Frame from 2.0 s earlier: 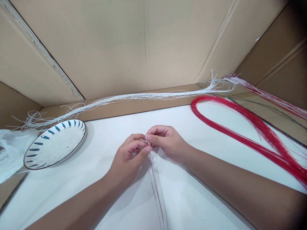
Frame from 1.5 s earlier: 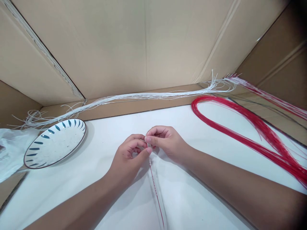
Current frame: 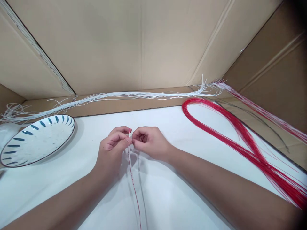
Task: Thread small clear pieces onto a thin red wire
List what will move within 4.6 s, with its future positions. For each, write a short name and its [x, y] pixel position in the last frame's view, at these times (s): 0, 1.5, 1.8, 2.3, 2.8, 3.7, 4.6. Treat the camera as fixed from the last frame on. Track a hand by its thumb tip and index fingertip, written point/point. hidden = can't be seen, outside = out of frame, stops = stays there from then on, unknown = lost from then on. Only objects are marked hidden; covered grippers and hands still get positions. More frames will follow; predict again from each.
thin red wire with clear beads: [132, 179] [126, 177] stops
left hand: [130, 138]/[130, 146] [135, 150]/[130, 157] [136, 149]/[129, 157] [134, 150]/[129, 157] stops

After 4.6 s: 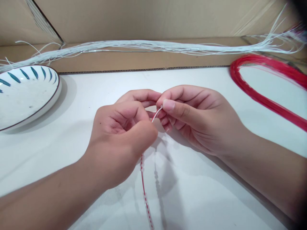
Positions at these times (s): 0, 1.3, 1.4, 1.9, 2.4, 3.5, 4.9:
thin red wire with clear beads: [143, 179] [143, 179] [143, 181] [143, 183] [143, 184] [152, 182] [172, 175]
small clear bead: [162, 107] [168, 102] [168, 103] [169, 105] [168, 106] hidden hidden
left hand: [154, 127]/[147, 143] [153, 125]/[145, 143] [154, 127]/[145, 144] [153, 131]/[146, 147] [155, 132]/[147, 148] [159, 127]/[155, 143] [153, 125]/[153, 144]
right hand: [157, 101]/[164, 109] [166, 98]/[168, 105] [167, 99]/[169, 105] [168, 106]/[174, 105] [167, 106]/[172, 107] [161, 113]/[171, 108] [167, 112]/[178, 104]

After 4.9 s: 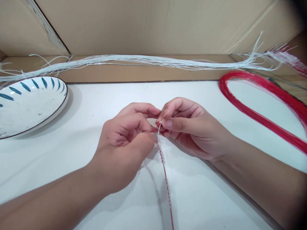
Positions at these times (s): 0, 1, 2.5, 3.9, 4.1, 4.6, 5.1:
thin red wire with clear beads: [166, 177] [164, 179] [156, 175] [158, 175] [156, 175] [157, 175] [154, 174]
left hand: [151, 133]/[151, 150] [150, 134]/[151, 150] [161, 125]/[159, 144] [161, 116]/[167, 137] [161, 118]/[165, 140] [159, 118]/[163, 137] [156, 119]/[162, 140]
right hand: [162, 123]/[171, 117] [161, 124]/[173, 119] [161, 122]/[162, 101] [161, 118]/[160, 96] stops

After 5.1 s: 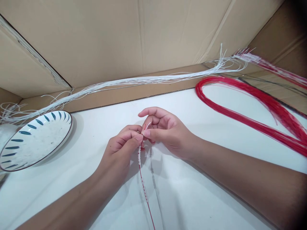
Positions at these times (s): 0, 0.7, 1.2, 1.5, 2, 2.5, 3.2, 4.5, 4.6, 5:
thin red wire with clear beads: [142, 178] [147, 178] [155, 178] [155, 178] [151, 178] [148, 178] [144, 178] [140, 178] [140, 178] [135, 183]
left hand: [142, 133]/[146, 149] [146, 136]/[149, 147] [147, 134]/[149, 142] [148, 139]/[148, 147] [149, 144]/[146, 152] [146, 135]/[147, 143] [140, 134]/[139, 143] [133, 133]/[133, 142] [133, 133]/[133, 142] [140, 143]/[138, 154]
right hand: [142, 133]/[140, 117] [142, 134]/[139, 115] [143, 131]/[142, 113] [142, 132]/[140, 114] [138, 135]/[142, 116] [139, 133]/[143, 114] [140, 126]/[143, 112] [144, 134]/[139, 141] [144, 134]/[140, 140] [141, 127]/[143, 127]

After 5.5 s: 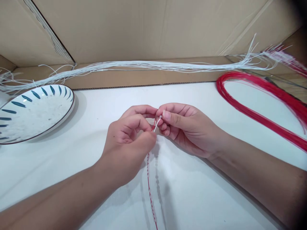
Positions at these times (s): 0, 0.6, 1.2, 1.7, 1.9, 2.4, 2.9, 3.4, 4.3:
thin red wire with clear beads: [149, 178] [150, 179] [150, 179] [151, 178] [154, 178] [155, 176] [163, 175] stops
small clear bead: [161, 116] [160, 118] [160, 118] [157, 120] [157, 122] [158, 120] [157, 122] [157, 122] [160, 118]
left hand: [153, 133]/[152, 145] [154, 133]/[154, 145] [155, 133]/[153, 144] [153, 132]/[153, 144] [155, 131]/[154, 143] [156, 128]/[156, 139] [151, 135]/[151, 147] [151, 135]/[150, 147] [162, 124]/[167, 136]
right hand: [160, 112]/[160, 116] [159, 113]/[161, 119] [157, 114]/[161, 119] [155, 119]/[159, 120] [155, 122]/[159, 121] [157, 117]/[161, 116] [155, 121]/[162, 119] [155, 121]/[161, 119] [159, 114]/[159, 104]

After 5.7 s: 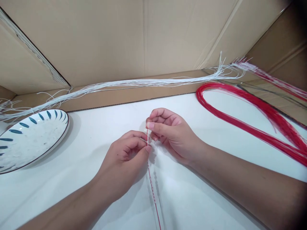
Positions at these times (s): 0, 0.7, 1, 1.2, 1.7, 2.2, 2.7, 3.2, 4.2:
thin red wire with clear beads: [151, 179] [152, 179] [147, 186] [148, 189] [149, 201] [167, 183] [162, 203] [150, 202] [163, 222]
left hand: [151, 145]/[151, 160] [148, 139]/[150, 151] [146, 136]/[150, 145] [145, 138]/[150, 146] [148, 143]/[148, 156] [177, 178]/[174, 172] [146, 137]/[147, 141] [148, 142]/[146, 149] [144, 145]/[147, 151]
right hand: [145, 130]/[152, 119] [141, 126]/[146, 133] [140, 130]/[146, 135] [139, 133]/[145, 137] [141, 136]/[147, 138] [162, 98]/[165, 108] [142, 127]/[147, 129] [140, 134]/[144, 135] [147, 142]/[140, 151]

